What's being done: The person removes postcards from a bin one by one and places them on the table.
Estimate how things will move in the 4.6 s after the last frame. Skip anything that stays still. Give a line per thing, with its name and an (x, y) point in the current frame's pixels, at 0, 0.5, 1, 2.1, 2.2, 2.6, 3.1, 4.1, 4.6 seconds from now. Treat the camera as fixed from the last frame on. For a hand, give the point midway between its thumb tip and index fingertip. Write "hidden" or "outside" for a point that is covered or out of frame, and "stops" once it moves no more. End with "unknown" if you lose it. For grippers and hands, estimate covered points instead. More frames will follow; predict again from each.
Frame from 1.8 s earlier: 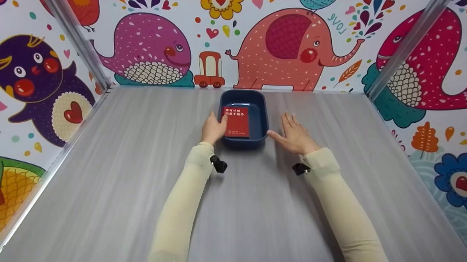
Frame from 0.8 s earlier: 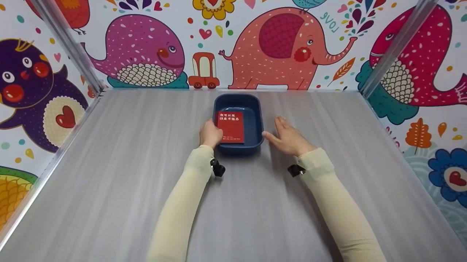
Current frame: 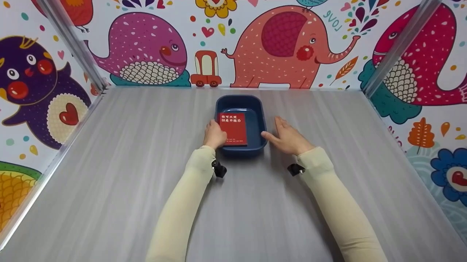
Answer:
right hand: (269, 128) (269, 127) (257, 127) (244, 145) (245, 145) (244, 143) stops

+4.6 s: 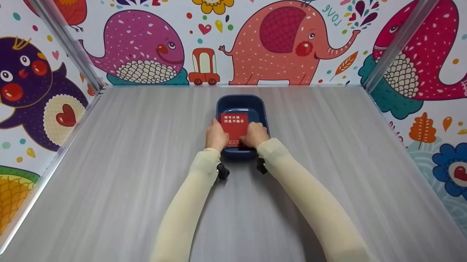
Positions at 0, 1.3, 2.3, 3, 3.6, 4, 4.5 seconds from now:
red postcard with horizontal text: (234, 130) (235, 130) (234, 128) (234, 124) (239, 120) (247, 114) (262, 110)
right hand: (244, 140) (244, 137) (246, 136) (244, 131) (249, 127) (257, 121) (273, 116)

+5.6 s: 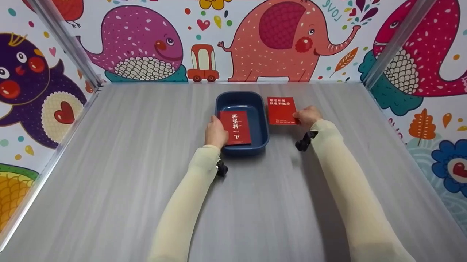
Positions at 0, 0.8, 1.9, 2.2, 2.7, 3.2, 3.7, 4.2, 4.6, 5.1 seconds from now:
red postcard with horizontal text: (282, 111) (279, 120) stops
right hand: (295, 118) (291, 127) (292, 129) (293, 129) (283, 120) (261, 117) (248, 128) (244, 133) stops

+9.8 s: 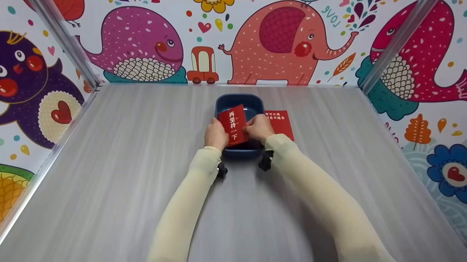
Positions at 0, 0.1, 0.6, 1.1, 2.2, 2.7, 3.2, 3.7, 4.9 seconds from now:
red postcard with vertical text: (233, 126) (233, 126) (243, 119) (253, 115) (282, 118) (281, 124) (280, 125) stops
right hand: (243, 134) (243, 134) (253, 125) (266, 122) (295, 126) (295, 130) stops

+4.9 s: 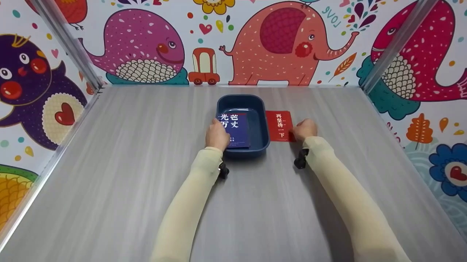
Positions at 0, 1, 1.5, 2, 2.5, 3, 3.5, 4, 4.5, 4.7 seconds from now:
right hand: (294, 133) (295, 130) (262, 120) (244, 136) (242, 137) (241, 138) (243, 138) (246, 135) stops

